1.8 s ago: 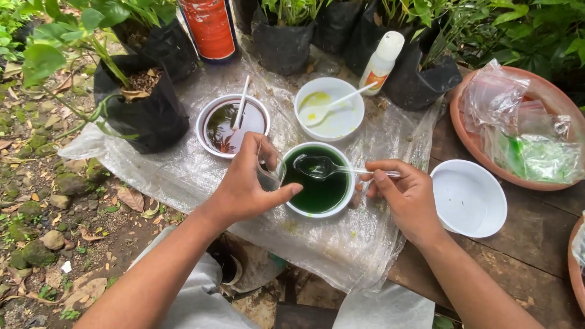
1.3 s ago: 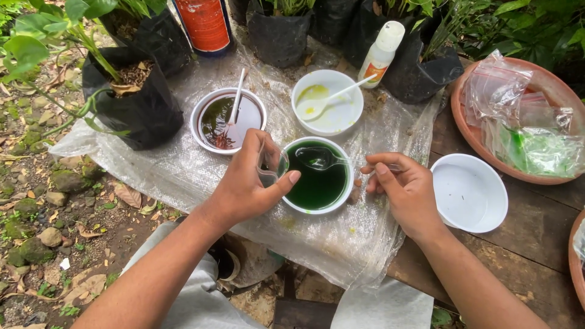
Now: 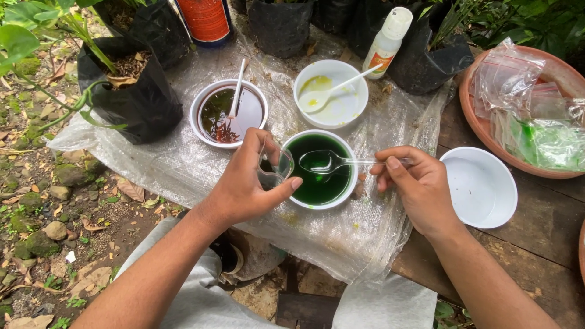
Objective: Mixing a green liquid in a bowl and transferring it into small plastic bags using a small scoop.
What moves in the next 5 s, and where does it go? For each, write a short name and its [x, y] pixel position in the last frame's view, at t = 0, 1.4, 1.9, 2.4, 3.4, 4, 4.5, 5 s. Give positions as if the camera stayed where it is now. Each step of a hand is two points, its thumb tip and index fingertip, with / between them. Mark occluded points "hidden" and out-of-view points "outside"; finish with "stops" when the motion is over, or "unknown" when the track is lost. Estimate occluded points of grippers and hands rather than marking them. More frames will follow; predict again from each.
clear plastic spoon: [353, 162] [317, 170] [322, 174] [348, 139] [346, 167] [349, 163] [351, 158] [351, 142]
small clear zip bag: [274, 170] [289, 168] [293, 168] [284, 165] [275, 166] [274, 165] [277, 166] [279, 168]
left hand: [294, 179]/[269, 153] [308, 178]/[284, 158] [309, 180]/[287, 163] [302, 174]/[280, 157] [296, 173]/[272, 154] [295, 174]/[273, 155] [296, 175]/[274, 156] [299, 178]/[275, 157]
right hand: [390, 158]/[380, 155] [340, 182]/[328, 175] [357, 191]/[337, 172] [407, 151]/[395, 135] [394, 174]/[382, 169] [406, 172]/[385, 168] [402, 166]/[389, 163] [405, 151]/[390, 137]

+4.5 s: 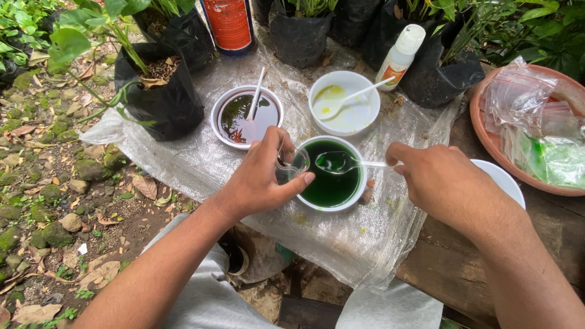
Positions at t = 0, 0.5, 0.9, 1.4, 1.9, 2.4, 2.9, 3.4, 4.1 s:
clear plastic spoon: [362, 164] [363, 147] [351, 155] [337, 159] [342, 153] [363, 143] [359, 149] [358, 138] [336, 158]
right hand: [411, 173]/[399, 170] [415, 158]/[401, 144] [410, 161]/[388, 149] [409, 168]/[372, 153] [386, 157]/[373, 147] [412, 139]/[391, 137] [404, 143]/[388, 139] [416, 139]/[398, 131] [396, 154]/[371, 151]

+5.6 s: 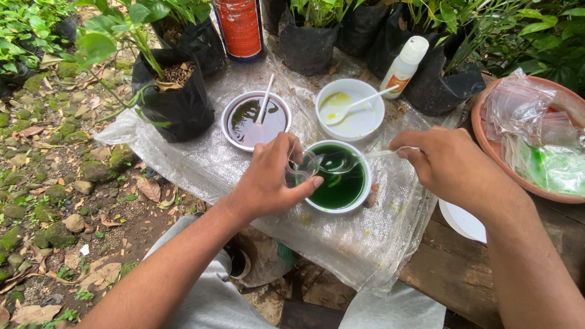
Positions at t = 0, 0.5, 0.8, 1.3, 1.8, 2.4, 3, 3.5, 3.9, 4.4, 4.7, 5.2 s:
clear plastic spoon: [367, 155] [359, 148] [347, 155] [346, 157] [368, 152] [360, 162] [371, 143] [344, 162] [354, 152] [368, 156] [363, 161] [374, 150]
right hand: [406, 151]/[392, 149] [407, 152]/[392, 142] [409, 156]/[381, 150] [401, 156]/[379, 155] [410, 151]/[394, 145] [396, 157]/[382, 156] [421, 146]/[403, 136] [396, 157]/[377, 157] [395, 157]/[389, 145] [391, 150]/[403, 147] [382, 157]/[395, 153] [401, 145]/[412, 143]

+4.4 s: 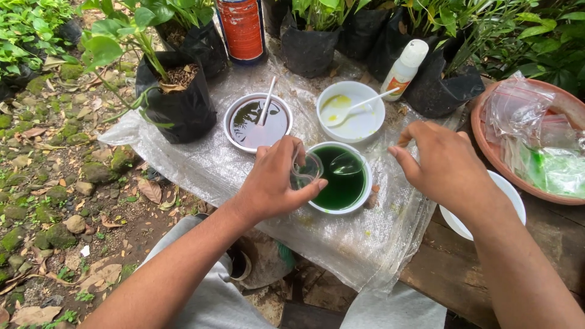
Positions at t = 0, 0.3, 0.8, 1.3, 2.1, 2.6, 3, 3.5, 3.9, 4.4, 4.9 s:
clear plastic spoon: [369, 157] [364, 163] [374, 152] [372, 147] [348, 159] [379, 137] [363, 164] [374, 142] [360, 154] [341, 164] [376, 147]
right hand: [392, 151]/[404, 148] [383, 158]/[395, 154] [401, 146]/[412, 144] [407, 145]/[419, 148] [372, 162]/[389, 153] [408, 138]/[425, 136] [378, 158]/[395, 156] [403, 141]/[415, 144] [386, 155]/[399, 152] [357, 168]/[373, 162] [403, 141]/[418, 140]

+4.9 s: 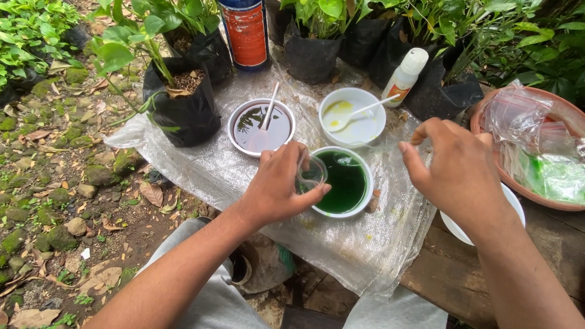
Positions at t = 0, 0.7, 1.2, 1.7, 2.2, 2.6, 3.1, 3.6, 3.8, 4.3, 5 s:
clear plastic spoon: [378, 152] [372, 152] [352, 162] [358, 158] [371, 162] [367, 170] [372, 158] [364, 157] [348, 163] [376, 145] [360, 187]
small clear zip bag: [311, 175] [311, 175] [312, 175] [310, 175] [310, 174] [311, 174] [310, 174] [311, 175] [312, 175] [287, 179] [252, 202]
left hand: [327, 187]/[305, 172] [328, 186]/[305, 170] [327, 186]/[306, 169] [327, 185]/[306, 170] [327, 185]/[305, 170] [328, 185]/[306, 171] [327, 185]/[305, 171] [327, 185]/[307, 171] [327, 185]/[304, 170] [305, 164]/[292, 155] [257, 184]/[241, 151]
right hand: [404, 146]/[418, 145] [399, 149]/[411, 151] [376, 162]/[390, 163] [381, 161]/[395, 156] [394, 158]/[412, 157] [384, 166]/[397, 161] [399, 153]/[410, 156] [388, 157]/[403, 156] [368, 167]/[385, 158] [409, 143]/[420, 144] [376, 186]/[378, 156]

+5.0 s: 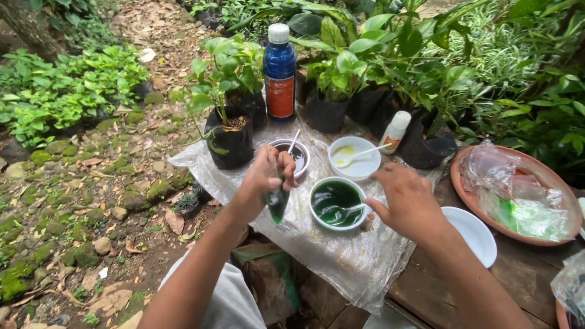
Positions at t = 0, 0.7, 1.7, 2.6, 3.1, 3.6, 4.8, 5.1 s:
small clear zip bag: [277, 196] [317, 198] [358, 202] [458, 296] outside [455, 326] outside outside
left hand: [282, 183]/[274, 163] [341, 204]/[305, 173] [367, 184]/[337, 166] [457, 258]/[445, 262] [465, 290]/[448, 292] [460, 303]/[462, 308] [453, 281]/[456, 271] [444, 269]/[441, 258]
right hand: [367, 203]/[369, 182] [378, 231]/[384, 217] [381, 251]/[400, 224] [481, 287]/[465, 286] outside outside/[472, 319] outside outside

